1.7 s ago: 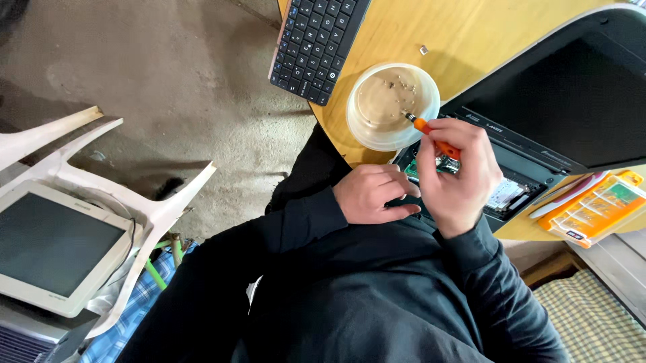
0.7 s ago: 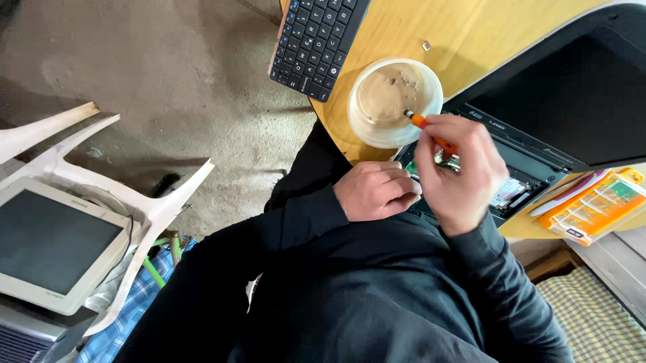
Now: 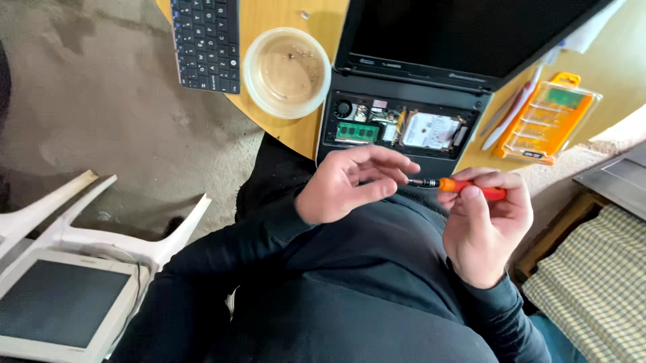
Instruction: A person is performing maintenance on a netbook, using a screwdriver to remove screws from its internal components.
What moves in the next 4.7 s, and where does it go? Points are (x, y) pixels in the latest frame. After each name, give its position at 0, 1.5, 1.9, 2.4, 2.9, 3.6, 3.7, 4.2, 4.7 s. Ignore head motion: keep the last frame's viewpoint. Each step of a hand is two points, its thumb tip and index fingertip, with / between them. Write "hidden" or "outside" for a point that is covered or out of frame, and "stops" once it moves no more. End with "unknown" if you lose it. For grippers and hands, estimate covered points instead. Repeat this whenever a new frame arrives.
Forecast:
orange-handled screwdriver: (456, 187) (473, 259) (471, 266) (466, 268) (479, 235) (423, 156) (422, 155) (418, 149) (417, 146)
left hand: (397, 187)/(410, 164) (412, 249)/(408, 210) (412, 251)/(405, 209) (414, 248)/(405, 213) (391, 170)/(390, 147) (408, 143)/(413, 102) (408, 143)/(414, 101) (406, 138)/(414, 102) (403, 136)/(413, 103)
right hand: (468, 183)/(478, 187) (483, 255)/(500, 267) (476, 259)/(495, 276) (466, 264)/(485, 284) (467, 230)/(512, 241) (418, 154)/(424, 148) (416, 152)/(423, 148) (414, 148)/(418, 144) (413, 145)/(419, 141)

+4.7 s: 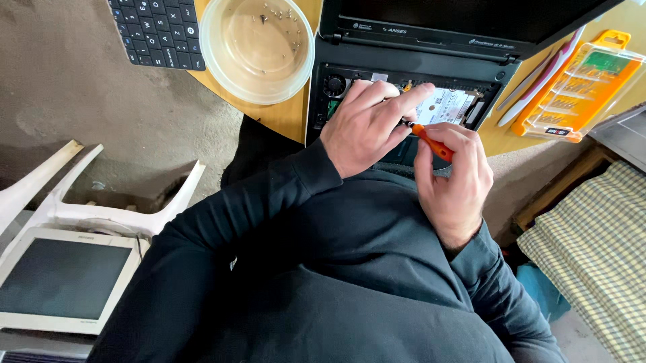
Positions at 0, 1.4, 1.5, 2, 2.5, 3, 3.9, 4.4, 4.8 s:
orange-handled screwdriver: (428, 139) (424, 142) (424, 142) (424, 142) (423, 143) (424, 140) (427, 139) (448, 150) (450, 153)
left hand: (411, 120)/(426, 86) (411, 114)/(429, 86) (410, 115)/(429, 91) (408, 119)/(428, 88) (406, 117)/(427, 87) (408, 117)/(425, 85) (407, 121)/(428, 85) (403, 111)/(425, 87) (406, 108)/(425, 89)
right hand: (423, 137)/(430, 133) (424, 142)/(420, 143) (425, 142)/(420, 143) (423, 139)/(421, 138) (418, 140)/(417, 142) (418, 134)/(421, 133) (424, 136)/(424, 135) (445, 143)/(445, 144) (449, 144)/(449, 148)

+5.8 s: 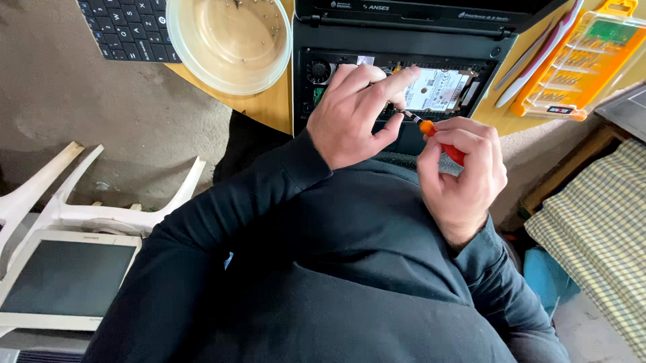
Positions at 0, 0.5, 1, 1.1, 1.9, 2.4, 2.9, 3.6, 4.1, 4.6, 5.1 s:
orange-handled screwdriver: (441, 140) (442, 141) (444, 141) (445, 141) (439, 139) (440, 139) (424, 130) (419, 126) stops
right hand: (440, 133)/(442, 138) (443, 132)/(442, 139) (443, 132)/(443, 140) (443, 132)/(443, 140) (439, 128)/(438, 134) (438, 129)/(440, 135) (422, 125)/(424, 129) (418, 123)/(417, 123) stops

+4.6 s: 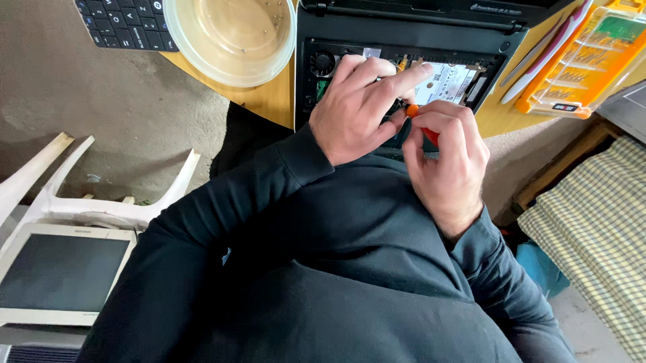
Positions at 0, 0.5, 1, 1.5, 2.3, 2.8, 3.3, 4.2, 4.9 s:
right hand: (423, 121)/(419, 121) (422, 122)/(421, 117) (423, 125)/(421, 119) (426, 124)/(421, 121) (422, 124)/(420, 119) (424, 123)/(421, 119) (424, 125)/(421, 120) (419, 128)/(415, 119) (408, 128)/(423, 133)

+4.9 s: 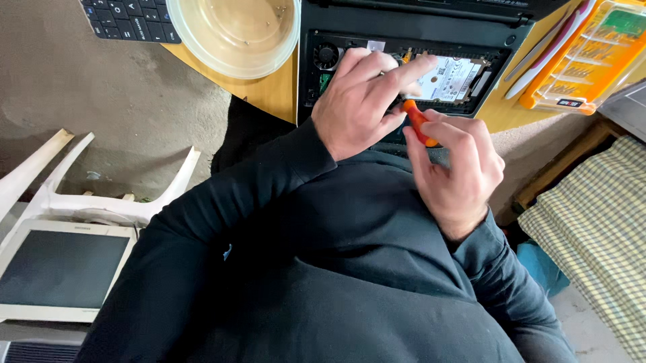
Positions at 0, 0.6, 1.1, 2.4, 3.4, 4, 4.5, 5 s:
left hand: (395, 90)/(428, 59) (416, 101)/(424, 65) (423, 103)/(425, 68) (416, 111)/(426, 78) (416, 109)/(426, 58) (411, 106)/(423, 62) (405, 117)/(424, 64) (406, 113)/(430, 68)
right hand: (412, 123)/(427, 128) (409, 133)/(443, 138) (412, 128)/(442, 115) (412, 130)/(438, 128) (418, 130)/(435, 130) (423, 133)/(433, 141) (413, 134)/(435, 146) (418, 136)/(439, 150)

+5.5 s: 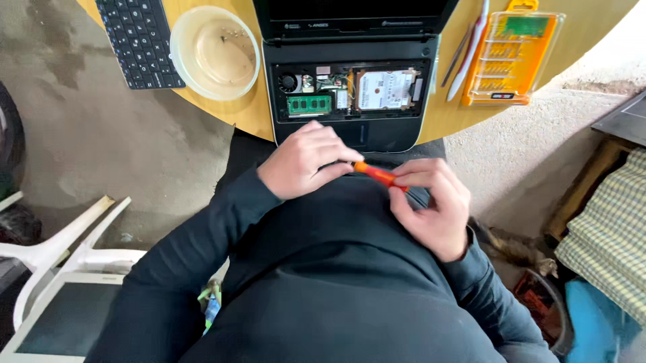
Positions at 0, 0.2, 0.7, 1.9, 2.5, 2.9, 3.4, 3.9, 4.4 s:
orange-handled screwdriver: (373, 172) (374, 184) (386, 162) (262, 55) (281, 67) (286, 69) (265, 60) (236, 42) (244, 48)
round clear plastic container with screws: (215, 53) (215, 53) (215, 53) (217, 49) (201, 48) (191, 34) (206, 41) (220, 48) (221, 48)
left hand: (355, 170)/(361, 162) (360, 181)/(358, 174) (303, 147)/(283, 126) (261, 71)/(161, 6) (245, 68)/(154, 18) (238, 58)/(139, 11) (248, 59)/(162, 11) (253, 65)/(172, 16) (255, 63)/(177, 19)
right hand: (392, 180)/(399, 180) (389, 193)/(395, 191) (384, 168)/(405, 155) (252, 60)/(254, 44) (270, 68)/(280, 61) (276, 69)/(288, 61) (255, 61)/(267, 57) (231, 48)/(224, 37) (240, 54)/(230, 40)

